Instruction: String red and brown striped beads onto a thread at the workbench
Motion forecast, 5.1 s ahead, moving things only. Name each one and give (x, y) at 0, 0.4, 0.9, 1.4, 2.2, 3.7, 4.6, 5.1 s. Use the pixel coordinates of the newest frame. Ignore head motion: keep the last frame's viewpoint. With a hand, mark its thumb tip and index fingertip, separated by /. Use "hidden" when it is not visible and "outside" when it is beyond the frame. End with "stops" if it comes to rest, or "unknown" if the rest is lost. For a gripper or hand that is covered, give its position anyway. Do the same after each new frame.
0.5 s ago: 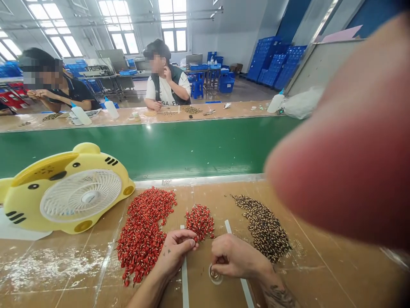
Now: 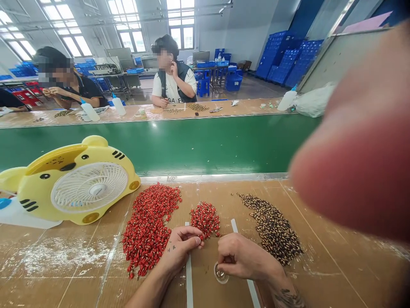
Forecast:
thin wooden stick: (219, 267) (223, 251) (214, 239) (212, 237) (221, 271) stops
small red bead: (201, 244) (203, 244) (205, 244) (203, 241) (201, 239) (197, 238) (201, 235) (199, 235)
brown striped bead: hidden hidden hidden hidden hidden (213, 216) (202, 233) (201, 234)
left hand: (204, 240)/(202, 239) (205, 242)/(203, 239) (206, 244)/(205, 240) (204, 241)/(204, 238) (201, 236)/(201, 234) stops
right hand: (218, 268)/(224, 272) (225, 247)/(232, 256) (220, 236)/(223, 244) (220, 231)/(227, 242) (245, 205)/(240, 201) (211, 215)/(212, 218) (203, 233)/(200, 235) (202, 234)/(201, 237)

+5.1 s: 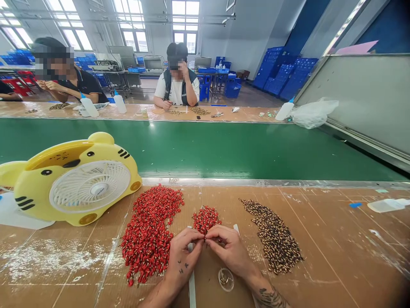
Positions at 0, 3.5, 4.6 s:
left hand: (204, 239)/(209, 237) (203, 239)/(204, 236) (199, 230)/(200, 227)
right hand: (207, 239)/(206, 242) (257, 224)/(250, 199) (217, 226)/(213, 229)

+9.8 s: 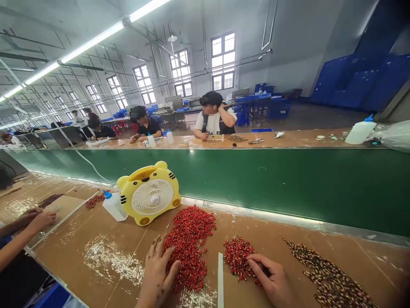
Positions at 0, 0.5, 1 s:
left hand: (178, 262)/(178, 251) (197, 286)/(190, 245) (192, 267)/(187, 242)

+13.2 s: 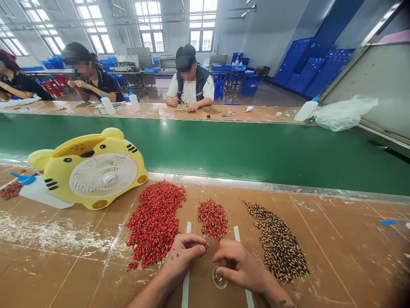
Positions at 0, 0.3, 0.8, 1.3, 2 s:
thin wooden stick: (218, 276) (219, 276) (219, 272) (219, 278) (220, 253)
left hand: (206, 248)/(205, 244) (207, 245)/(204, 241) (207, 245)/(204, 242) (206, 246)/(205, 243) (212, 253)/(212, 252)
right hand: (215, 271)/(215, 267) (219, 278)/(222, 280) (221, 269)/(225, 275) (223, 274)/(229, 283) (230, 252)/(230, 259)

